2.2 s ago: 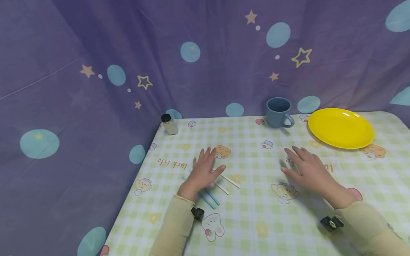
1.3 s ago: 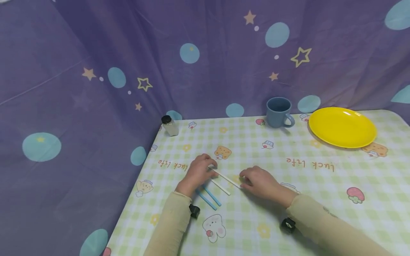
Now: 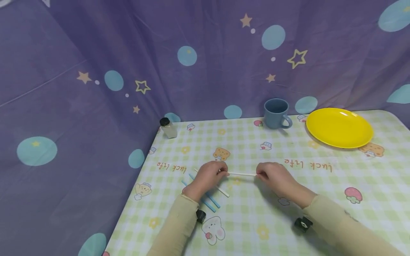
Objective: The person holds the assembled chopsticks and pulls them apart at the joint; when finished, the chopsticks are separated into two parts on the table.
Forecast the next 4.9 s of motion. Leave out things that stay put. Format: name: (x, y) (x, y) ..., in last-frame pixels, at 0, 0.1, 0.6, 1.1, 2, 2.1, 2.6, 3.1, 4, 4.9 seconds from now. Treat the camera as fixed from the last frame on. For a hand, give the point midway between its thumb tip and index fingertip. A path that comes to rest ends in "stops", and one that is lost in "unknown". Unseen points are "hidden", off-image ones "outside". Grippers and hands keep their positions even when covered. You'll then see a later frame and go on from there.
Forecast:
white chopstick tip half: (232, 174) (235, 173) (249, 178) (253, 177) (254, 178) (255, 177) (256, 175) (257, 174) (245, 165) (252, 155)
white chopstick handle half: (251, 174) (254, 174) (265, 178) (269, 177) (271, 176) (271, 176) (271, 175) (271, 173) (288, 166) (274, 179)
left hand: (224, 174) (228, 174) (246, 179) (255, 179) (256, 178) (256, 178) (257, 176) (256, 174) (244, 164) (245, 154)
right hand: (253, 176) (256, 176) (258, 179) (259, 178) (260, 178) (260, 178) (261, 176) (260, 174) (278, 167) (273, 182)

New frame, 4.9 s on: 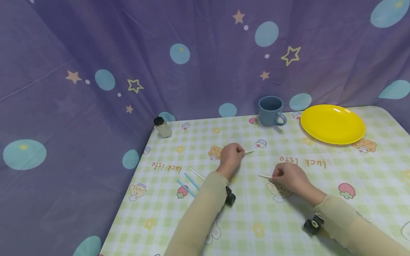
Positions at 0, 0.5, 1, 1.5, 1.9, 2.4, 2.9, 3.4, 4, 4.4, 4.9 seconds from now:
white chopstick tip half: (196, 173) (196, 173) (196, 173) (196, 173) (196, 173) (202, 176) (204, 177) (211, 176) (232, 175) (245, 178) (250, 175)
white chopstick handle half: (212, 183) (212, 183) (212, 183) (212, 183) (212, 183) (219, 188) (221, 186) (232, 176) (254, 174) (261, 177) (262, 175)
left hand: (240, 153) (244, 152) (234, 148) (212, 161) (198, 171) (194, 174) (195, 175) (202, 175) (226, 176) (243, 178) (250, 175)
right hand: (268, 179) (267, 183) (261, 179) (238, 186) (223, 193) (218, 196) (221, 190) (232, 177) (256, 174) stops

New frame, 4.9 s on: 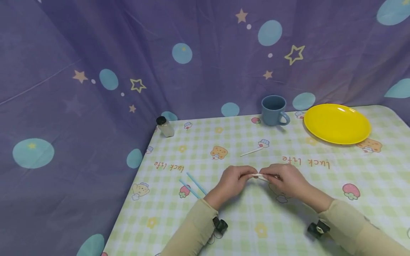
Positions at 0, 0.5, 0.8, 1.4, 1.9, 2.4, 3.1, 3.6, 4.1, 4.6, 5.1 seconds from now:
white chopstick tip half: (252, 175) (253, 174) (253, 173) (248, 169) (244, 162) (251, 155) stops
white chopstick handle half: (264, 175) (264, 174) (265, 173) (276, 167) (282, 163) (271, 173) (270, 176) (270, 177) (271, 177) (275, 180) (275, 180)
left hand: (252, 175) (253, 174) (253, 173) (248, 169) (242, 162) (244, 157) (245, 156) (244, 155) (243, 154) (235, 153) (219, 163)
right hand: (256, 175) (258, 175) (259, 174) (265, 170) (275, 164) (269, 173) (268, 178) (269, 179) (270, 179) (265, 174) (247, 179)

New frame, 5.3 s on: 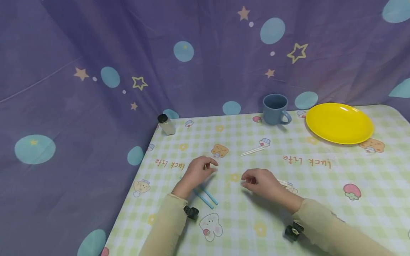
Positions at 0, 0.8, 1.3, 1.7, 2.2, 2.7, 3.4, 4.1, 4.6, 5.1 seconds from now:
blue chopstick tip half: (194, 177) (195, 180) (195, 182) (197, 182) (209, 179) (223, 178) (241, 180) (250, 178) stops
blue chopstick handle half: (210, 196) (209, 195) (210, 194) (213, 191) (229, 183) (243, 180) (260, 179) (264, 178) stops
left hand: (212, 167) (190, 179) (190, 180) (191, 180) (201, 179) (216, 177) (237, 181) (251, 180) (255, 178) (254, 178)
right hand: (238, 183) (211, 201) (214, 201) (219, 194) (235, 184) (249, 179) (266, 178) (262, 179) (259, 178) (257, 178)

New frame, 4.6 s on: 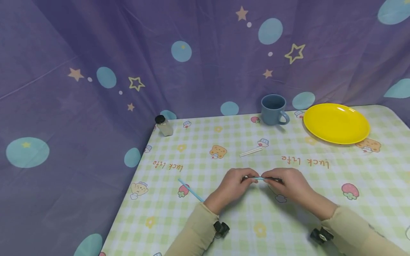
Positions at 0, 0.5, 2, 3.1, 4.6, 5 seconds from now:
blue chopstick tip half: (252, 178) (252, 178) (244, 164) (253, 154) stops
blue chopstick handle half: (266, 178) (265, 178) (281, 167) (271, 171) (273, 174) (273, 175)
left hand: (254, 179) (253, 179) (240, 164) (244, 157) stops
right hand: (258, 179) (256, 179) (277, 168) (269, 175) stops

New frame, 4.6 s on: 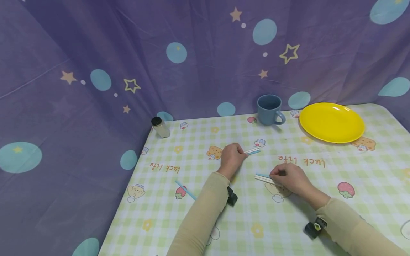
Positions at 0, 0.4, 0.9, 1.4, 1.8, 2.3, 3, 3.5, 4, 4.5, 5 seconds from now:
blue chopstick tip half: (182, 186) (182, 186) (182, 186) (182, 186) (183, 187) (184, 188) (185, 191) (197, 190) (217, 185) (235, 181) (242, 179)
blue chopstick handle half: (193, 196) (193, 196) (193, 196) (193, 196) (193, 196) (201, 206) (203, 202) (218, 195) (238, 187) (251, 183) (255, 182)
left hand: (241, 155) (241, 155) (232, 156) (213, 166) (195, 177) (180, 187) (180, 192) (190, 190) (210, 185) (231, 181) (244, 179)
right hand: (267, 178) (266, 178) (266, 172) (247, 179) (223, 195) (205, 207) (207, 204) (222, 192) (242, 180) (249, 180) (249, 178)

